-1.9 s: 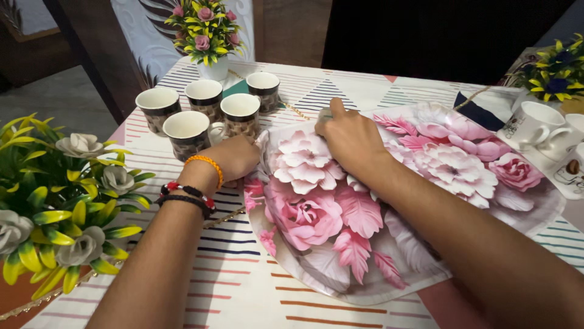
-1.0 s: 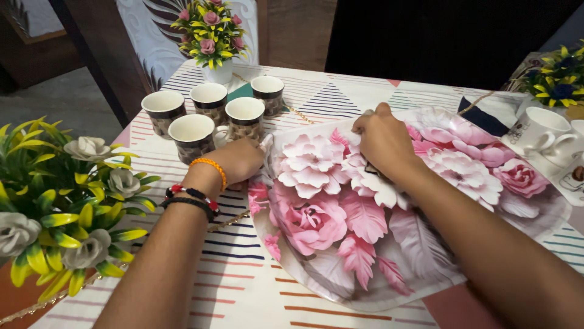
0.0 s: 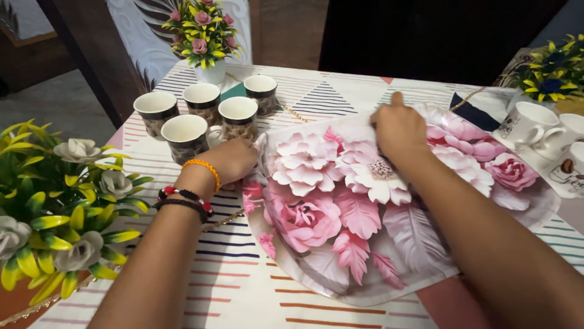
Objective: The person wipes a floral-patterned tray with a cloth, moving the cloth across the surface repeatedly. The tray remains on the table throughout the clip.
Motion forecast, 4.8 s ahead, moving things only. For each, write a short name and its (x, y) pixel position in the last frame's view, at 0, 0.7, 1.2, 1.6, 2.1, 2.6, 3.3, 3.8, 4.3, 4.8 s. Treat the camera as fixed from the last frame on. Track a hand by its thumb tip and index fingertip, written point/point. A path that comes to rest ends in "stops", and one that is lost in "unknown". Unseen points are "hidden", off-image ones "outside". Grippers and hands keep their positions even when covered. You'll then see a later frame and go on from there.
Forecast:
grey-beige striped cloth: (355, 121) (392, 124) (434, 121) (406, 110) (381, 89) (332, 137) (356, 119) (343, 109) (341, 108) hidden
right hand: (381, 122)/(372, 121) (387, 108)/(386, 94) (455, 88)/(453, 82) (409, 135)/(407, 109) (393, 96)/(386, 78) (345, 134)/(330, 128) (367, 108)/(355, 99) (345, 148)/(314, 139) (347, 133)/(331, 134) (330, 145)/(331, 139)

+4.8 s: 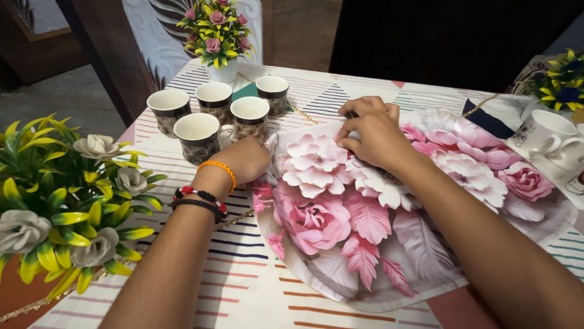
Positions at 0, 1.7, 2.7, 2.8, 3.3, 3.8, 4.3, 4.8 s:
grey-beige striped cloth: hidden (387, 139) (340, 157) (335, 160) (394, 126) (308, 174) (341, 151) (354, 137)
left hand: (264, 154)/(263, 158) (268, 147)/(261, 151) stops

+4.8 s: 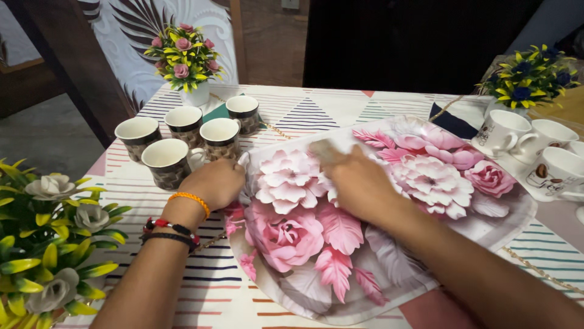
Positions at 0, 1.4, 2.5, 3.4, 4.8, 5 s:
grey-beige striped cloth: (323, 151) (296, 162) (294, 172) (294, 168) (287, 172) (278, 168)
right hand: (342, 192)/(313, 147) (326, 207)/(287, 175) (317, 202)/(286, 181) (321, 205)/(289, 177) (316, 200)/(285, 190) (302, 194)/(273, 183)

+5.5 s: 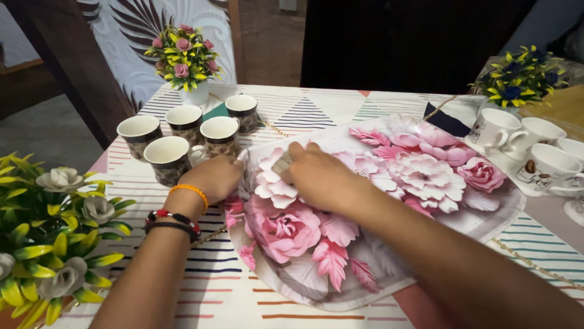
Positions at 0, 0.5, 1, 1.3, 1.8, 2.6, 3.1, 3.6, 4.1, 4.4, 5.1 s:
grey-beige striped cloth: (283, 164) (285, 170) (290, 182) (305, 175) (338, 176) (339, 179) (338, 179) (338, 179) (324, 196) (325, 223) (324, 213)
left hand: (240, 165)/(236, 174) (240, 160)/(235, 172) (237, 167)/(235, 174) (239, 172)/(235, 173) (240, 156)/(232, 171) (253, 149)/(238, 169) stops
right hand: (304, 184)/(292, 181) (314, 198)/(280, 187) (321, 203)/(288, 201) (333, 205)/(299, 193) (370, 203)/(339, 176) (366, 197)/(351, 173) (366, 199)/(349, 174) (365, 198)/(349, 174) (359, 213)/(331, 199) (365, 229)/(328, 223) (353, 221)/(333, 202)

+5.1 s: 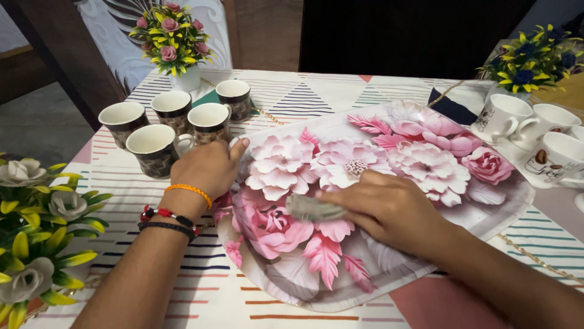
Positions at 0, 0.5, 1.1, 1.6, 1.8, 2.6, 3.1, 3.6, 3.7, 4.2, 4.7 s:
grey-beige striped cloth: (315, 208) (337, 179) (326, 189) (325, 190) (318, 218) (332, 215) (335, 231) (376, 251) (375, 250) (383, 270) (390, 279)
right hand: (345, 217)/(324, 196) (354, 196)/(352, 176) (350, 208)/(328, 182) (353, 208)/(325, 185) (358, 224)/(311, 215) (369, 218)/(325, 217) (376, 226)/(328, 233) (394, 246)/(381, 269) (390, 249)/(375, 271) (405, 255)/(388, 284) (405, 270)/(397, 293)

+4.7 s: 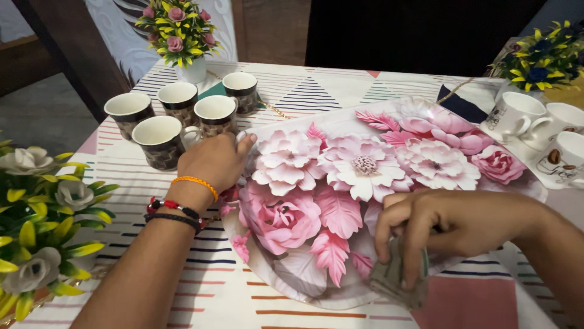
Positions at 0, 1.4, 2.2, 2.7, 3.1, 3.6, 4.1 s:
grey-beige striped cloth: (399, 276) (370, 268) (356, 261) (355, 260) (387, 254) (368, 260) (333, 244)
right hand: (415, 268)/(406, 291) (393, 255)/(361, 274) (378, 258)/(356, 278) (383, 253)/(355, 275) (405, 252)/(381, 274) (389, 256)/(363, 280) (358, 245)/(326, 256)

